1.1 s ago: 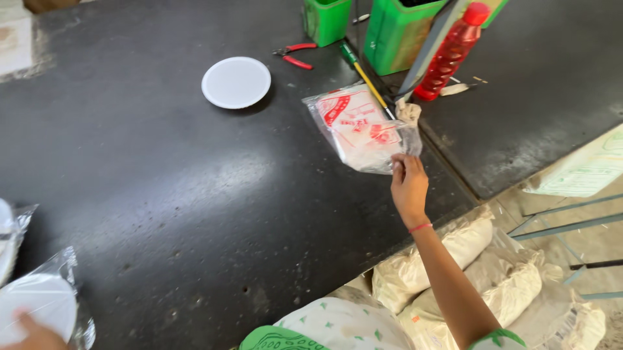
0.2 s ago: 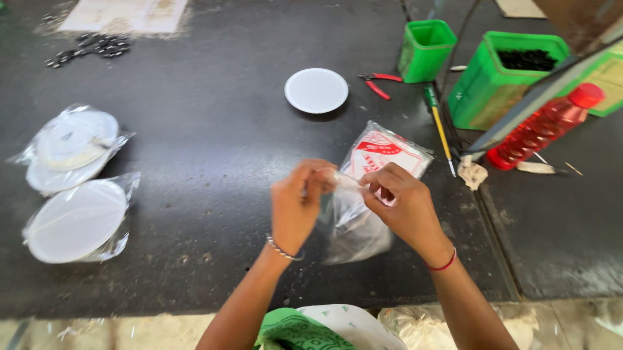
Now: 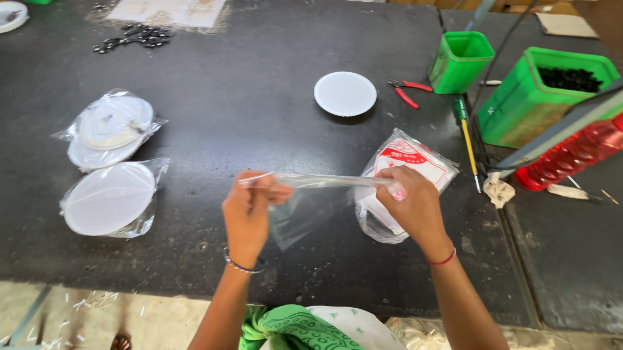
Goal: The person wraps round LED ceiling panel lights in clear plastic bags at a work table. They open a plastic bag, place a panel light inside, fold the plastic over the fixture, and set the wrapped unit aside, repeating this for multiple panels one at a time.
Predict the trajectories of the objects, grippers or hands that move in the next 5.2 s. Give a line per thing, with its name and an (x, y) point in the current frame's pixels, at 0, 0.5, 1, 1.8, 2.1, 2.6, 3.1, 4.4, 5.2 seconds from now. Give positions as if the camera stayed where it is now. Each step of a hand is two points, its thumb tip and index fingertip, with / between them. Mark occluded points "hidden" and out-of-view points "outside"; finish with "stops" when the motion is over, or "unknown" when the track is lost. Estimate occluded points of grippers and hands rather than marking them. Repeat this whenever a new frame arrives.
round white LED panel light: (346, 93) (346, 93) (346, 93) (346, 93) (346, 93) (346, 93) (346, 93) (294, 212) (258, 198)
clear plastic bag: (311, 202) (270, 245) (250, 246) (237, 234) (247, 243) (220, 202) (179, 139) (208, 185) (189, 184)
left hand: (264, 179)/(270, 181) (259, 206)/(254, 179) (239, 196)/(231, 185) (184, 183)/(189, 185) (179, 184)/(194, 193) (170, 172)/(168, 169) (183, 179)/(182, 157) (241, 220)/(247, 187) (241, 228)/(253, 194)
right hand: (379, 188)/(379, 177) (299, 186)/(299, 187) (264, 220)/(263, 211) (264, 178)/(266, 182) (268, 172)/(263, 176) (252, 154)/(245, 147) (251, 134)/(247, 129) (317, 185)/(308, 189) (285, 195)/(281, 190)

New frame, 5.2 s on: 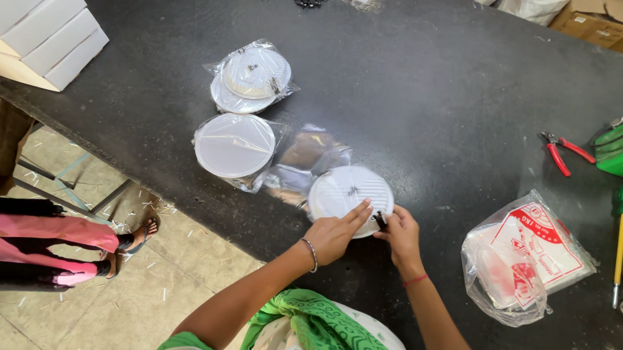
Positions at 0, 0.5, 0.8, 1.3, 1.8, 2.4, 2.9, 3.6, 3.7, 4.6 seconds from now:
round white LED panel light: (350, 199) (364, 209) (356, 210) (356, 209) (360, 284) (358, 285) (363, 288) (353, 283) (353, 281) (282, 181)
clear plastic bag: (311, 170) (358, 204) (358, 213) (357, 210) (363, 264) (360, 272) (364, 280) (353, 277) (353, 277) (286, 184)
left hand: (342, 234)/(367, 206) (372, 265)/(413, 244) (354, 292)/(397, 269) (366, 240)/(377, 234) (347, 218)/(350, 227) (364, 217)/(362, 216) (383, 271)/(374, 241) (350, 249)/(362, 247) (347, 247)/(363, 245) (255, 170)/(257, 163)
right hand: (388, 215)/(384, 206) (402, 233)/(396, 222) (392, 231)/(391, 221) (402, 242)/(393, 234) (387, 254)/(375, 245) (378, 264)/(366, 246) (370, 239)/(366, 243) (372, 241)/(367, 248) (375, 243)/(370, 246) (337, 198)/(335, 174)

